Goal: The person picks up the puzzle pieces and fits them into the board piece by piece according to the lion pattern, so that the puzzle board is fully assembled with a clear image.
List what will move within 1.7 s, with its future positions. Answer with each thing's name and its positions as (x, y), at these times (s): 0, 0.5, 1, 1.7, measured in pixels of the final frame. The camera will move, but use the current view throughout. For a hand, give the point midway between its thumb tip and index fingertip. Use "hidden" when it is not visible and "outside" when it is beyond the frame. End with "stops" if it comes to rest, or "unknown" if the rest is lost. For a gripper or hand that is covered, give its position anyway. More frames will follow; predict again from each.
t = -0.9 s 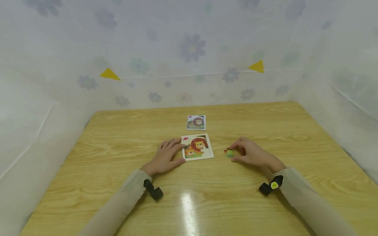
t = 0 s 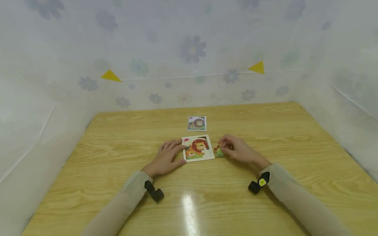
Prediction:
green and orange puzzle piece: (219, 152) (209, 152) stops
right hand: (221, 147) (211, 148) (207, 149) (207, 149)

